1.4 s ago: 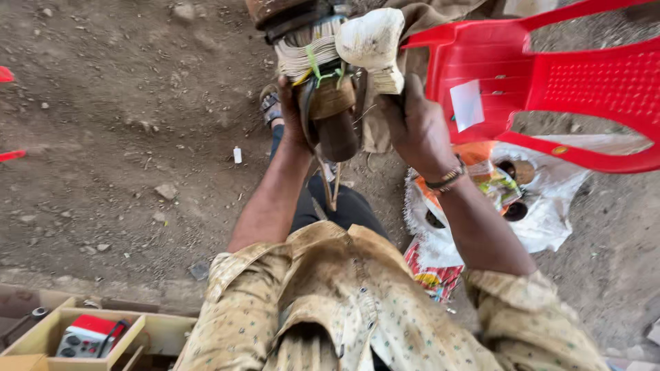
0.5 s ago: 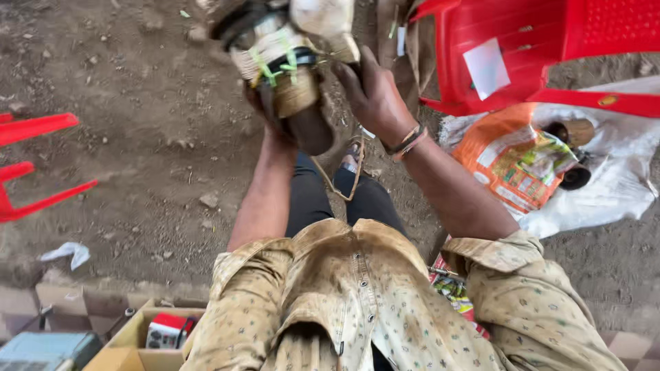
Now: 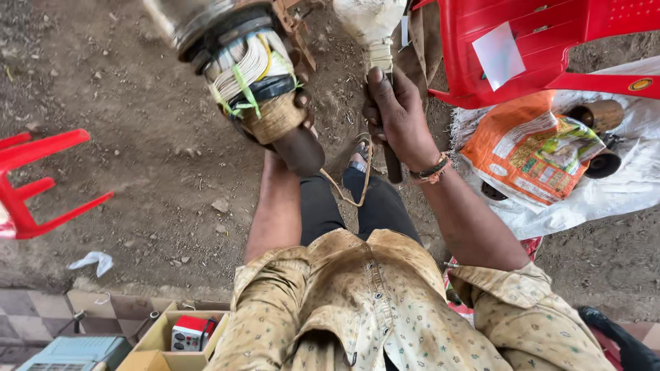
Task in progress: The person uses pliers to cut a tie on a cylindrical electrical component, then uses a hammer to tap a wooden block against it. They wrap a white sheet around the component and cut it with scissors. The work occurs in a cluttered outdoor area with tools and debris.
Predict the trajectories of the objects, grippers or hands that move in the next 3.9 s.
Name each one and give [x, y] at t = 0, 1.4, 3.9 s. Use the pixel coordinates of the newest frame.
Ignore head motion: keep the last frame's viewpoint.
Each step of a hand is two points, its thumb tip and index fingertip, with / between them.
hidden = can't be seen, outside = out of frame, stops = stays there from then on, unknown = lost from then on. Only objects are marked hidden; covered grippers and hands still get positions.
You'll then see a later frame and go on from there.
white-headed hammer with black handle: [377, 57] [351, 291] hidden
cylindrical wooden block with dark end: [286, 130] [264, 99] [482, 45]
white plastic sheet: [498, 56] hidden [496, 86]
left hand: [255, 99]/[288, 74] [249, 90]/[260, 94] [555, 73]/[552, 70]
right hand: [372, 76]/[367, 88] [342, 294]/[338, 297] [487, 162]/[493, 158]

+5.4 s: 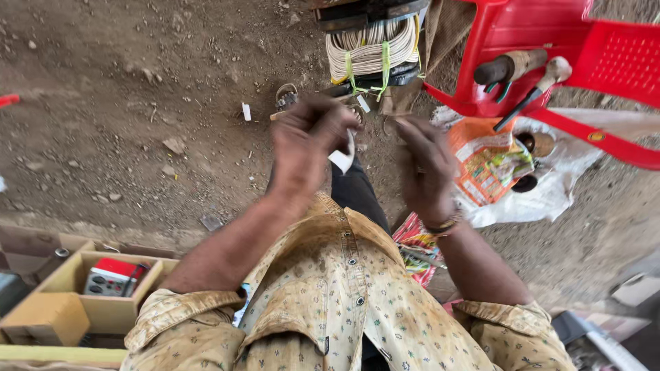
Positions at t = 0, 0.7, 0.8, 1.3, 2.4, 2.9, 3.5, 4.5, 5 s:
white plastic sheet: [342, 155] [209, 163] [209, 163] [209, 163] [426, 148] [438, 42] [448, 66] [379, 58] [339, 52]
left hand: [360, 130]/[358, 126] [252, 206]/[251, 207] [246, 207]/[245, 208] [201, 174]/[200, 179] [277, 135]/[277, 129] [364, 51]/[374, 0] [391, 38]/[392, 19] [403, 95]/[403, 45] [405, 95]/[392, 42]
right hand: [391, 147]/[388, 121] [363, 143]/[359, 141] [352, 157]/[351, 154] [358, 186]/[357, 182] [425, 173]/[430, 165] [435, 86]/[427, 62] [470, 91]/[424, 51] [439, 78]/[439, 32] [439, 82]/[457, 36]

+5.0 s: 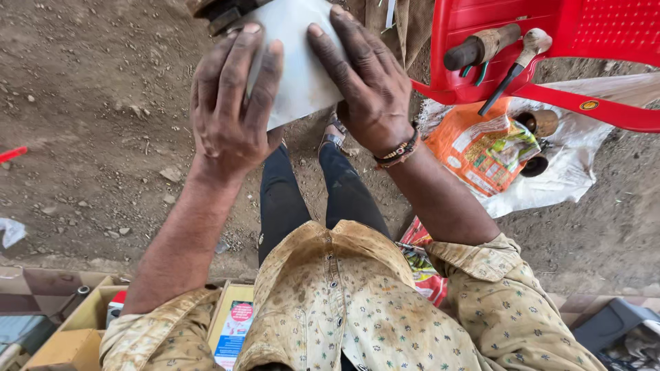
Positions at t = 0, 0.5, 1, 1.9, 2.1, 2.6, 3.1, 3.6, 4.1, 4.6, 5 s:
white plastic sheet: [295, 62] [276, 68] [261, 61] [281, 76] [282, 79] [270, 75] [263, 73] [258, 62] [250, 59] [257, 64] [269, 69]
left hand: [299, 92]/[271, 44] [292, 93]/[287, 48] [305, 134]/[254, 36] [254, 62]/[241, 25] [292, 51]/[197, 10] [283, 30]/[170, 9] [280, 22]/[156, 8] [277, 19]/[165, 9] [299, 99]/[198, 29] [276, 81]/[252, 27] [289, 81]/[278, 43]
right hand: [332, 74]/[313, 27] [319, 90]/[310, 26] [336, 95]/[318, 23] [332, 12]/[322, 19] [332, 12]/[318, 14] [324, 11]/[313, 13] [308, 1]/[298, 0] [324, 97]/[317, 47] [312, 90]/[303, 35] [300, 91]/[292, 29] [289, 98]/[294, 34]

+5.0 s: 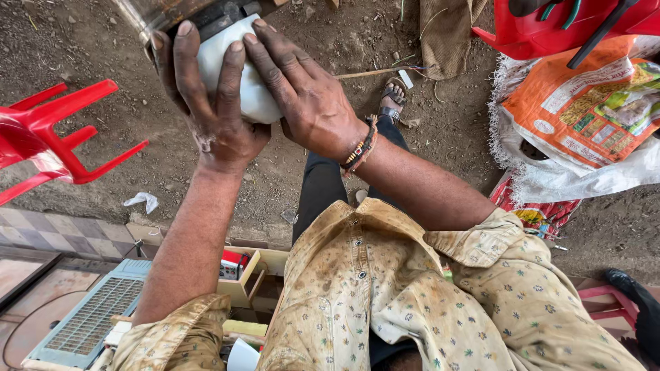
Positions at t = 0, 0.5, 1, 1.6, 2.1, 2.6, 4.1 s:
white plastic sheet: [245, 72] [218, 90] [214, 85] [194, 91] [208, 95] [212, 100] [211, 55]
left hand: [271, 79]/[237, 50] [233, 132]/[116, 66] [195, 97]/[227, 47] [200, 78]/[237, 27] [215, 65]/[245, 21] [221, 58]/[238, 25] [225, 64]/[212, 33]
right hand: [278, 95]/[254, 36] [278, 76]/[290, 16] [205, 88]/[235, 3] [168, 79]/[195, 33] [179, 64]/[208, 31] [190, 63]/[213, 43] [239, 44]/[246, 12]

